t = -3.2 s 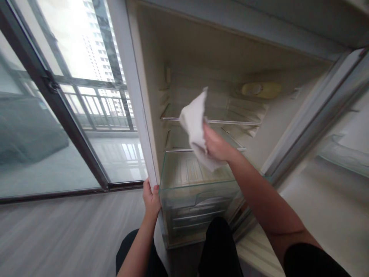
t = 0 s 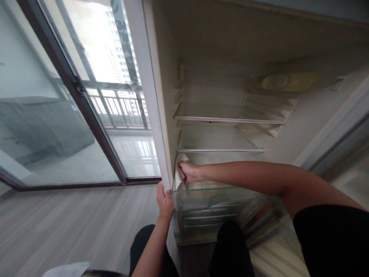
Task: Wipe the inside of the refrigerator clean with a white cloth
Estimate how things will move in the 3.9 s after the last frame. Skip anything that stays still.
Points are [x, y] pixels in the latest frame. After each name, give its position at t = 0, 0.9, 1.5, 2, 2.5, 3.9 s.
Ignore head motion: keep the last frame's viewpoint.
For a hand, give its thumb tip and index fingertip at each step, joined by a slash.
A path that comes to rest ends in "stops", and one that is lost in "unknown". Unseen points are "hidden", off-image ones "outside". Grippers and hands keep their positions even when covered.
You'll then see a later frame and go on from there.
white cloth: [180, 169] [201, 194] [225, 186] [267, 190] [246, 187] hidden
right hand: [176, 165]/[165, 175] [203, 202]/[208, 205] [227, 192]/[225, 196] [256, 201]/[261, 203] [235, 198]/[241, 203] unknown

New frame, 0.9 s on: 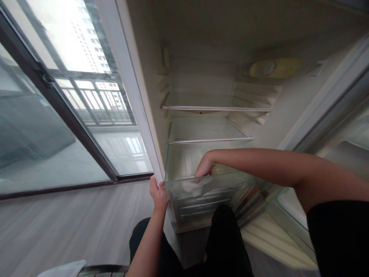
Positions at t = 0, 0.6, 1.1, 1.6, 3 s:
white cloth: [194, 183] [216, 174] [255, 174] [236, 173] hidden
right hand: [195, 190]/[201, 193] [218, 179]/[217, 183] [245, 185]/[249, 186] [226, 183]/[232, 188] unknown

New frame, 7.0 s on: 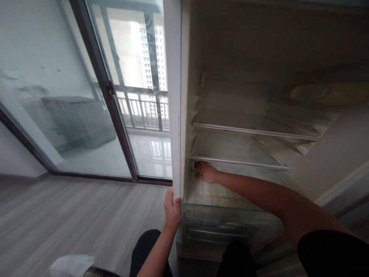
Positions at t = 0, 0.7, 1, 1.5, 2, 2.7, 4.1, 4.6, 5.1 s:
white cloth: [196, 166] [196, 166] [196, 166] [196, 166] [195, 166] [195, 167] hidden [231, 169] [230, 168]
left hand: [177, 199]/[180, 191] [177, 199]/[180, 191] [177, 199]/[180, 191] [177, 199]/[180, 191] [177, 199]/[179, 190] [177, 199]/[180, 190] [176, 198]/[179, 189] [176, 210]/[177, 204] [178, 190]/[174, 182]

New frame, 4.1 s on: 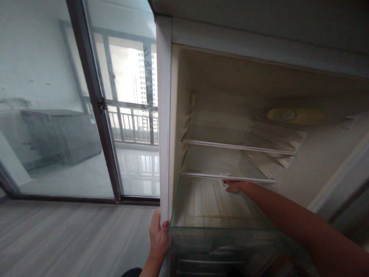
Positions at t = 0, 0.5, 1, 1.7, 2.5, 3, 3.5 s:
white cloth: hidden [223, 184] [222, 183] [222, 181] [222, 183] [204, 188] hidden
left hand: [164, 221]/[168, 210] [164, 236]/[166, 229] [167, 211]/[163, 202] [167, 213]/[163, 205] [167, 212]/[164, 206] stops

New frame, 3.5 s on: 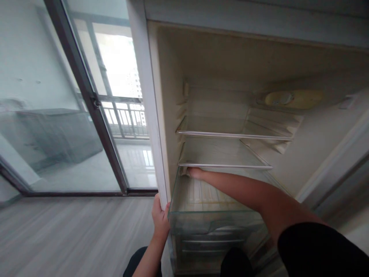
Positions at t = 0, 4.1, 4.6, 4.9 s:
white cloth: hidden [265, 200] [207, 211] [191, 222]

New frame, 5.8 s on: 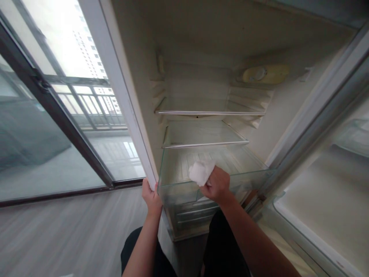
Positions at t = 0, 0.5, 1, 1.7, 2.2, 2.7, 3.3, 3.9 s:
white cloth: [201, 172] [195, 165] [197, 148] [201, 138] [200, 155] [217, 178] [206, 180] [225, 174]
clear plastic crisper drawer: [208, 172] [208, 163] [205, 150] [204, 146] [201, 149] stops
left hand: [157, 181]/[155, 181] [156, 182]/[154, 182] [157, 182]/[153, 181] [157, 182]/[154, 185] [158, 182]/[155, 184] [160, 190]/[157, 186] [169, 232]/[166, 226] [207, 268]/[209, 269]
right hand: [202, 177]/[201, 178] [193, 170]/[198, 174] [191, 157]/[195, 154] [206, 141]/[203, 133] [209, 144]/[205, 145] [227, 169]/[214, 166] [194, 182]/[199, 173] [218, 175]/[221, 170]

